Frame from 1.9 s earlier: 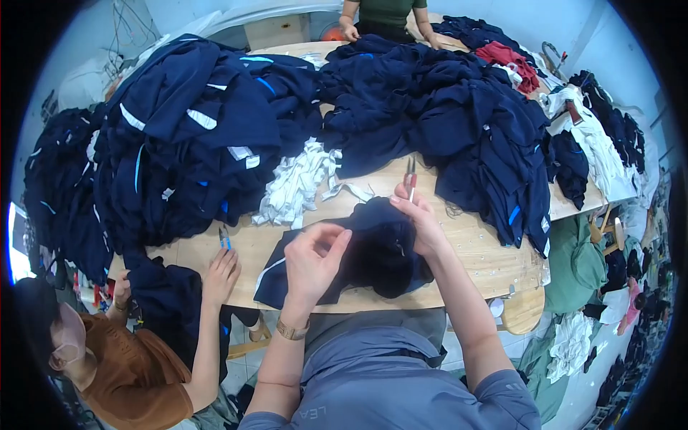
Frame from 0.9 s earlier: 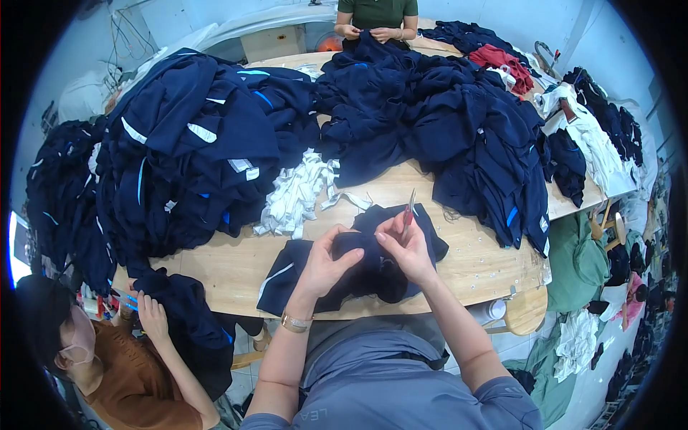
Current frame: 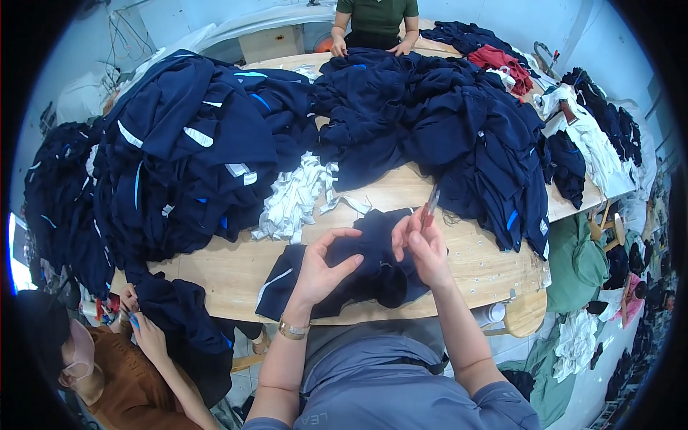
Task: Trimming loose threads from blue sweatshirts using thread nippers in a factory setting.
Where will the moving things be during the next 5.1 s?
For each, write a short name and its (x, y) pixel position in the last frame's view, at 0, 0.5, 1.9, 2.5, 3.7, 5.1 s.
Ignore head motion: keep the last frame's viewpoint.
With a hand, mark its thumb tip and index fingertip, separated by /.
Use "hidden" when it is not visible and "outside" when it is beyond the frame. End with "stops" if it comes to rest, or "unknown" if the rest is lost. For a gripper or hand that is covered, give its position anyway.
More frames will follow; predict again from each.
red thread nippers: (429, 210) (388, 246) (438, 210) (468, 198) (427, 222) (414, 186)
left hand: (361, 261)/(359, 236) (359, 262)/(352, 222) (361, 257)/(342, 254) (327, 257)/(338, 245) (352, 229)/(351, 216) (359, 234)/(360, 228)
right hand: (409, 233)/(417, 232) (381, 258)/(403, 252) (408, 225)/(429, 222) (440, 203)/(453, 205) (406, 238)/(421, 222) (385, 208)/(393, 214)

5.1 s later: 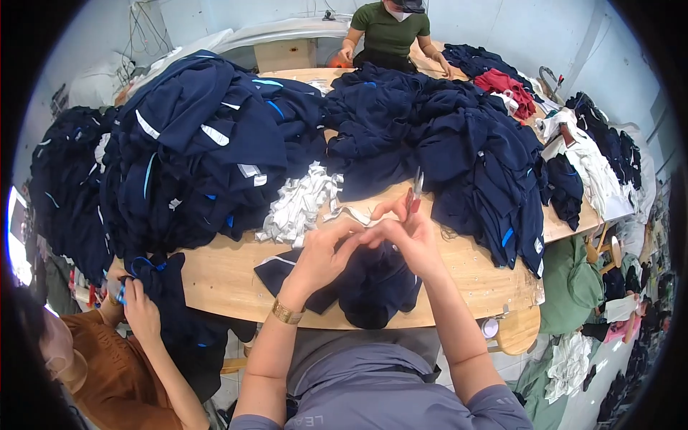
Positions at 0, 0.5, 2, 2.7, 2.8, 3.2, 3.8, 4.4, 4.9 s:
red thread nippers: (415, 196) (379, 244) (369, 229) (525, 216) (525, 215) (539, 228) (445, 252) (460, 261) (387, 231)
navy sweatshirt with white trim: (355, 279) (352, 279) (359, 280) (407, 245) (410, 244) (402, 255) (374, 270) (372, 271) (366, 269)
left hand: (361, 238)/(362, 233) (352, 234)/(349, 233) (349, 226)/(347, 219) (376, 270)/(368, 256) (384, 271)/(374, 254) (315, 241)/(329, 239) (368, 259)/(367, 242) (335, 259)/(321, 267) (342, 275)/(326, 273)
right hand: (387, 215)/(394, 221) (374, 256)/(396, 250) (361, 251)/(366, 232) (472, 213)/(498, 222) (476, 213)/(502, 223) (502, 215)/(516, 221) (430, 255)/(440, 259) (446, 256)/(456, 256) (384, 246)/(390, 230)

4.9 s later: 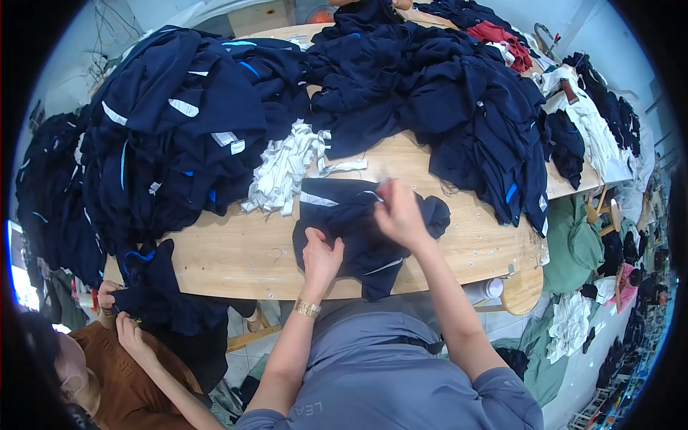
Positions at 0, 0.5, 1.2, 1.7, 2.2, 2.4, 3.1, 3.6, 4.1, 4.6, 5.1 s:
red thread nippers: (383, 189) (406, 183) (415, 203) (426, 211) (402, 220) (407, 205) (397, 204) (430, 179) (429, 177) (387, 224) (392, 208)
left hand: (338, 239)/(321, 238) (298, 228)/(310, 223) (363, 213)/(352, 208) (368, 208)/(363, 202) (355, 215)/(345, 209) (358, 222)/(350, 216) (363, 229)/(359, 227) (362, 227)/(353, 212) (362, 237)/(357, 232) stops
right hand: (380, 205)/(386, 188) (394, 198)/(404, 184) (403, 211)/(414, 204) (401, 215)/(414, 210) (372, 238)/(390, 224) (372, 223)/(388, 206) (372, 225)/(387, 217) (392, 200)/(411, 199) (382, 204)/(402, 197) (378, 237)/(404, 233) (383, 224)/(402, 222)

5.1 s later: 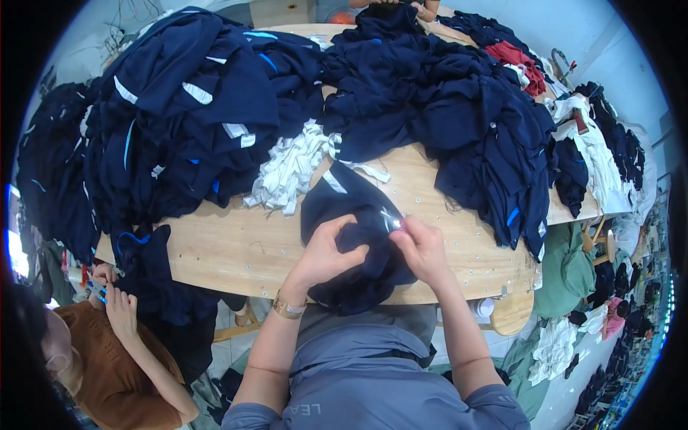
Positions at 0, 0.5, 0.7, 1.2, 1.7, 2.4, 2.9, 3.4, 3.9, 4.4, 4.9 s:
red thread nippers: (396, 224) (405, 215) (452, 191) (433, 197) (407, 227) (433, 202) (390, 213) (431, 210) (391, 234) (393, 239) (397, 239)
navy sweatshirt with white trim: (355, 239) (364, 244) (369, 242) (367, 240) stops
left hand: (365, 251)/(361, 243) (358, 252)/(343, 240) (351, 245)/(343, 233) (348, 230)/(337, 222) (339, 221)/(328, 215) (358, 237)/(346, 212) (363, 238)/(353, 218) (356, 237)/(347, 219) (357, 239)/(347, 220) (360, 243)/(350, 224) (365, 245)/(354, 226)
right hand: (385, 238)/(403, 238) (402, 220)/(417, 213) (432, 197)/(444, 191) (413, 203)/(428, 201) (382, 236)/(396, 226) (393, 213)/(406, 209) (368, 223)/(383, 212) (414, 210)/(419, 218) (384, 248)/(408, 241) (389, 254)/(412, 242) (392, 253)/(416, 241)

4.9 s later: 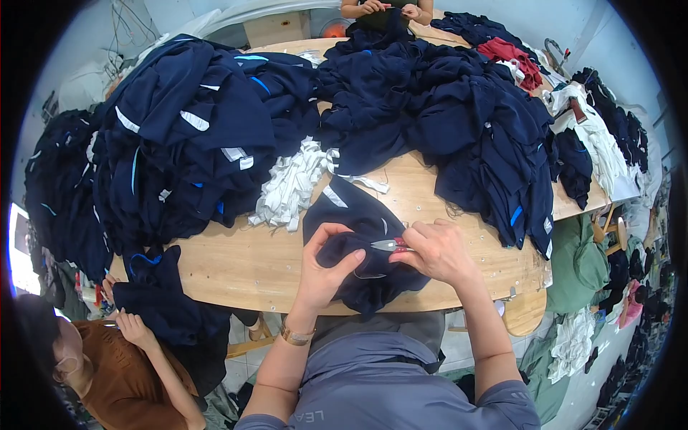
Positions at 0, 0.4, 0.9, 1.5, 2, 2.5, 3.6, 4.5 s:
red thread nippers: (396, 245) (415, 229) (407, 220) (415, 199) (391, 233) (389, 242) (395, 218) (446, 216)
left hand: (362, 253)/(351, 235) (366, 255)/(354, 237) (364, 248)/(361, 241) (371, 255)/(355, 238) (367, 257)/(355, 241) (371, 261)/(358, 247) (382, 254)/(367, 237) (307, 227)/(308, 229)
right hand: (391, 260)/(415, 246) (399, 243)/(412, 238) (388, 229)/(392, 225) (394, 210)/(392, 206) (389, 241)/(406, 242) (385, 254)/(410, 249) (381, 247)/(386, 226) (419, 226)/(437, 221)

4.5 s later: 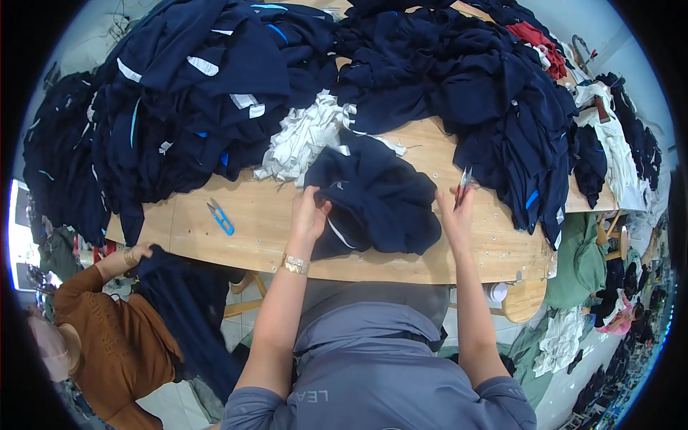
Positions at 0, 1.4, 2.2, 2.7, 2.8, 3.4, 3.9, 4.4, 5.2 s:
red thread nippers: (462, 188) (376, 152) (403, 108) (404, 113) (449, 108) (563, 53) (463, 230) (391, 230) (394, 225)
navy sweatshirt with white trim: (374, 201) (352, 198) (303, 186) (346, 146) (363, 138) (410, 155) (357, 184) (360, 193) (370, 195)
left hand: (315, 185)/(317, 187) (316, 154)/(314, 140) (213, 42)/(244, 50) (202, 13)/outside (202, 11)/outside (268, 108)/(227, 91) (322, 293)/(300, 246) (290, 226)/(283, 231) (344, 247)/(333, 242)
right hand: (434, 194)/(453, 192) (363, 162)/(377, 160) (361, 123)/(371, 118) (377, 158)/(394, 131) (413, 145)/(431, 121) (547, 56)/(564, 65) (463, 233)/(469, 239) (375, 226)/(388, 231) (361, 232)/(385, 243)

